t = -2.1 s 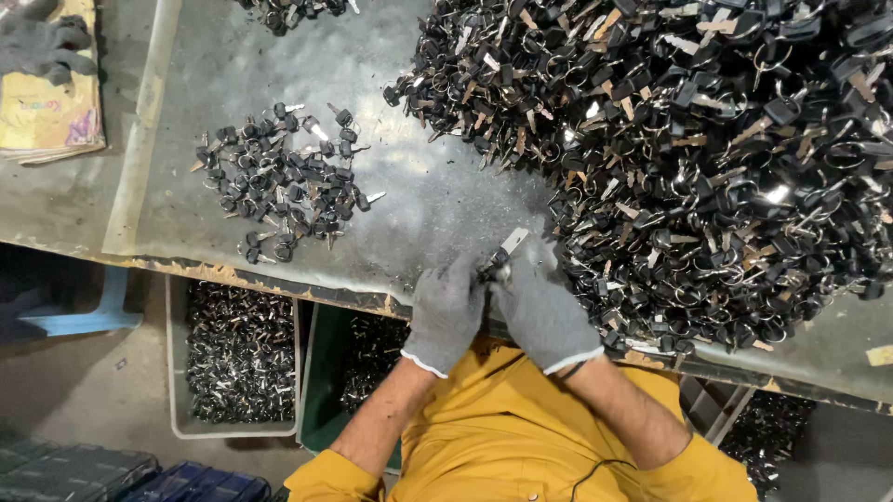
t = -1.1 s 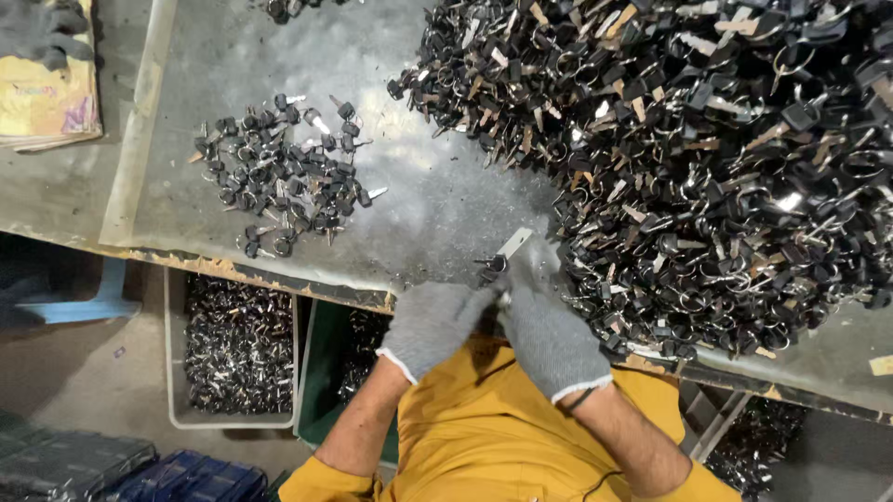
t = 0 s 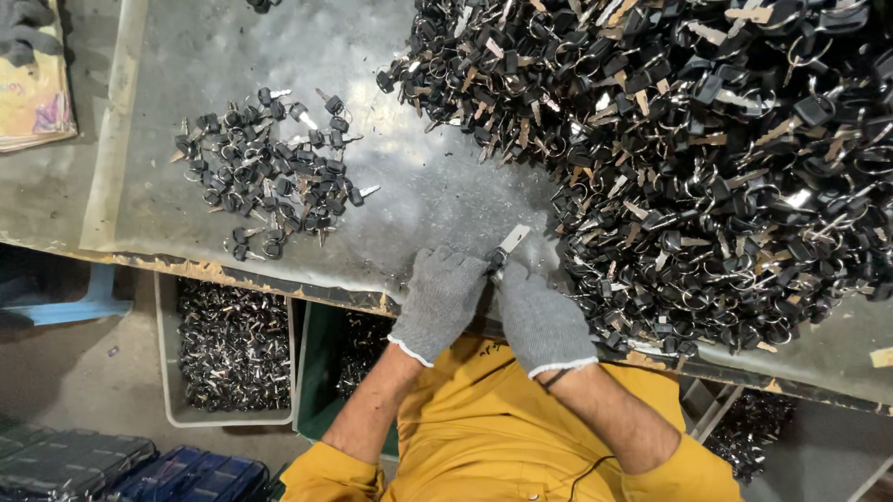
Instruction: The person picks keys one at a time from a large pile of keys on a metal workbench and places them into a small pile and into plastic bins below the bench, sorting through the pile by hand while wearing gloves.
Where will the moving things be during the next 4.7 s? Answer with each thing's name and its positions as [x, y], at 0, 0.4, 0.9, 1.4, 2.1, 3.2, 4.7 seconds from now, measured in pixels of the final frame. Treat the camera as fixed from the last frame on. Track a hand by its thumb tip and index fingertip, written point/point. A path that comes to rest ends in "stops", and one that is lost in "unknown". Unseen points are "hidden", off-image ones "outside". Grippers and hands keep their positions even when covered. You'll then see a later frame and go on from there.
black-headed keys on a ring: [497, 261] [495, 260] [490, 261] [494, 258] [497, 269] [357, 190] [357, 190]
left hand: [481, 276]/[483, 269] [482, 275]/[483, 270] [468, 279]/[482, 247] [475, 280]/[478, 270] [486, 287]/[477, 293] [486, 274]/[481, 250] [476, 274]/[499, 258]

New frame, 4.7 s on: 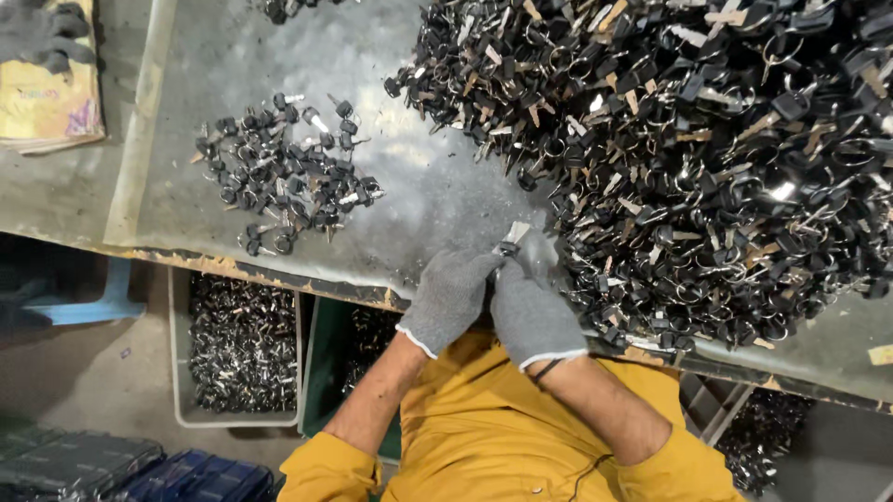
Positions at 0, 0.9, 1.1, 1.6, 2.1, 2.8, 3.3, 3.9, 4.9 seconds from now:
black-headed keys on a ring: [507, 250] [498, 256] [495, 262] [503, 265] [498, 261] [372, 216] stops
black-headed keys on a ring: [527, 179] [527, 179] [527, 179] [527, 179] [527, 179] [512, 226] [502, 257] stops
small metal hand tool: [500, 271] [499, 282] [508, 283] [520, 280] [506, 275] [503, 284] [521, 270] [516, 268] [500, 277]
left hand: [479, 273]/[501, 258] [482, 287]/[499, 268] [480, 288]/[485, 255] [488, 274]/[483, 258] [481, 273]/[483, 270] [526, 201]/[518, 199] [495, 270]/[505, 248] [480, 275]/[488, 261] [482, 280]/[480, 278]
right hand: [505, 280]/[512, 272] [502, 292]/[511, 292] [503, 303]/[521, 288] [517, 298]/[534, 248] [503, 283]/[519, 264] [504, 308]/[524, 291] [520, 301]/[542, 263] [508, 280]/[530, 245] [495, 299]/[515, 291]

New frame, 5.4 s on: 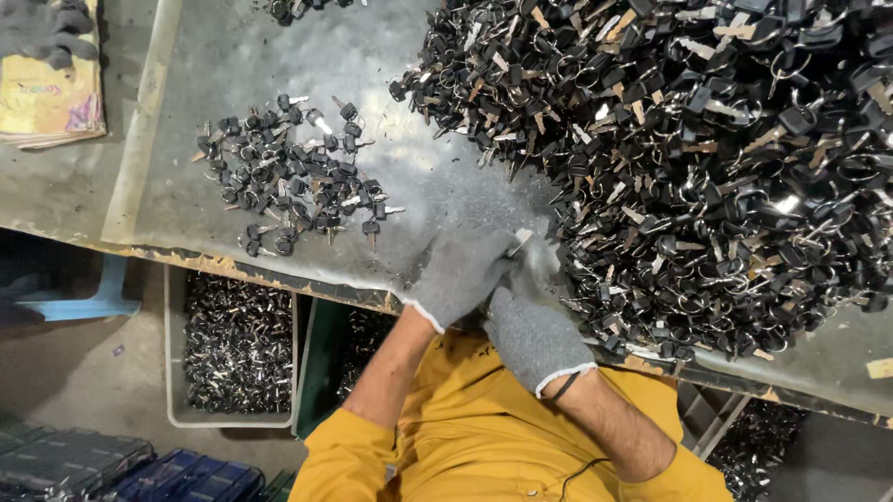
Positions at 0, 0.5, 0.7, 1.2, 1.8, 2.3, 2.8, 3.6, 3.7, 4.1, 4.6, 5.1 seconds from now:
black-headed keys on a ring: [511, 252] [499, 262] [501, 263] [496, 264] [498, 278] [493, 278] [400, 216] [368, 201] stops
small metal hand tool: [500, 289] [502, 277] [504, 277] [506, 276] [511, 292] [502, 287] [503, 280] [510, 287] [509, 279] [516, 274] [501, 283] [504, 298]
left hand: [508, 268]/[513, 246] [483, 276]/[492, 254] [486, 274]/[489, 265] [479, 271]/[496, 241] [481, 284]/[476, 277] [479, 291]/[471, 295] [460, 249]/[448, 257] [488, 275]/[479, 249] [487, 277]/[482, 256] [484, 278]/[486, 272] [479, 281]/[499, 262] [484, 287]/[479, 281]
right hand: [488, 323]/[503, 299] [500, 291]/[519, 277] [507, 289]/[523, 279] [505, 294]/[525, 289] [511, 306]/[528, 304] [507, 290]/[524, 285] [504, 300]/[524, 288] [506, 303]/[522, 287] [508, 299]/[524, 274] [506, 297]/[521, 275] [507, 291]/[520, 284] [519, 309]/[527, 302]

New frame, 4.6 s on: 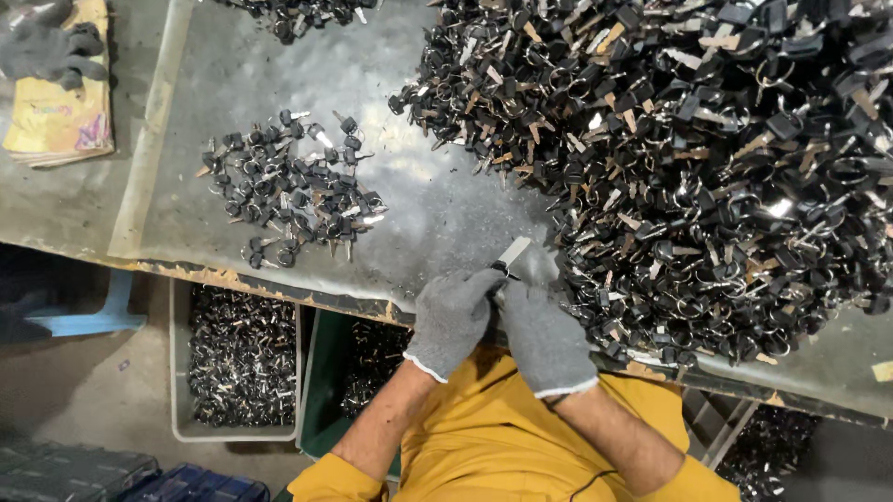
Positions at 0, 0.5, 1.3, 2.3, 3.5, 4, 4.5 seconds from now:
black-headed keys on a ring: [500, 272] [496, 286] [505, 268] [503, 264] [504, 278] [507, 274] [341, 273]
left hand: [480, 289]/[499, 270] [485, 295]/[480, 289] [504, 274]/[506, 243] [485, 289]/[492, 275] [487, 297]/[482, 297] [491, 293]/[484, 297] [528, 171]/[538, 147]
right hand: [509, 299]/[521, 292] [521, 317]/[528, 310] [509, 318]/[521, 314] [523, 296]/[540, 282] [521, 309]/[528, 305] [519, 294]/[528, 291] [504, 308]/[524, 298]

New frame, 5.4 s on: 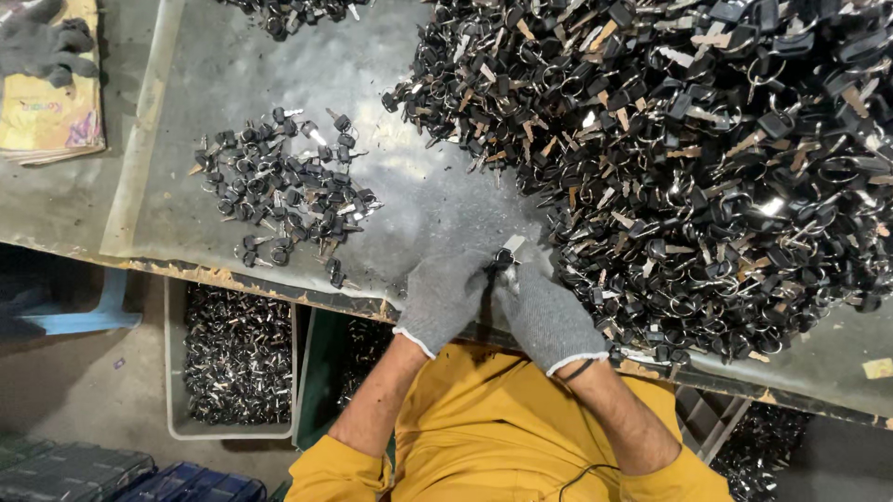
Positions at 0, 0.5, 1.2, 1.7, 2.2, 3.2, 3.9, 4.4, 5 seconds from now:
black-headed keys on a ring: [500, 261] [500, 265] [502, 265] [494, 269] [491, 272] [495, 269] [495, 274] [488, 283] [495, 272]
small metal hand tool: [511, 275] [507, 276] [504, 279] [508, 287] [511, 290] [498, 282] [503, 286] [497, 297] [508, 282]
left hand: [478, 277]/[488, 258] [483, 277]/[489, 264] [485, 277]/[489, 268] [481, 273]/[477, 252] [483, 288]/[478, 258] [480, 283]/[483, 279] [477, 289]/[483, 274] [483, 302]/[477, 301] [482, 295]/[471, 292]
right hand: [506, 290]/[526, 255] [511, 290]/[524, 285] [519, 290]/[522, 282] [516, 296]/[526, 291] [515, 304]/[530, 278] [505, 288]/[518, 260] [506, 296]/[525, 279] [508, 310]/[515, 307] [509, 298]/[526, 272]

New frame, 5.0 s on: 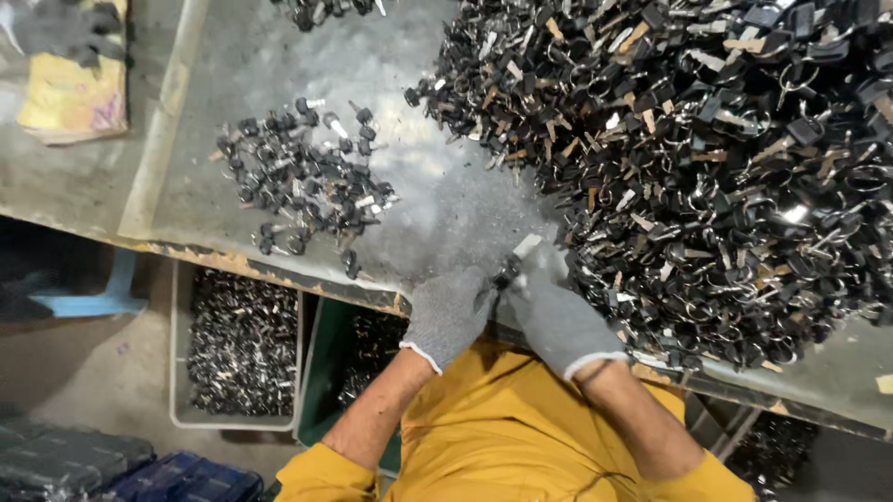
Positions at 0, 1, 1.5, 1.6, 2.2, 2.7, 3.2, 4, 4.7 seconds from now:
small heap of black-headed keys: [303, 176] [303, 176] [303, 176] [303, 176] [303, 176] [303, 176] [303, 176] [303, 176] [257, 101]
left hand: [493, 294]/[482, 290] [487, 289]/[481, 283] [489, 288]/[482, 287] [493, 286]/[484, 286] [500, 274]/[513, 246] [490, 290]/[495, 276] [489, 284]/[486, 283] [459, 267]/[450, 272] [329, 74]/[220, 36]
right hand: [520, 298]/[537, 273] [520, 318]/[527, 307] [511, 305]/[527, 298] [527, 306]/[537, 280] [525, 310]/[544, 308] [517, 297]/[533, 283] [519, 296]/[529, 286] [516, 304]/[534, 300] [507, 305]/[526, 298]

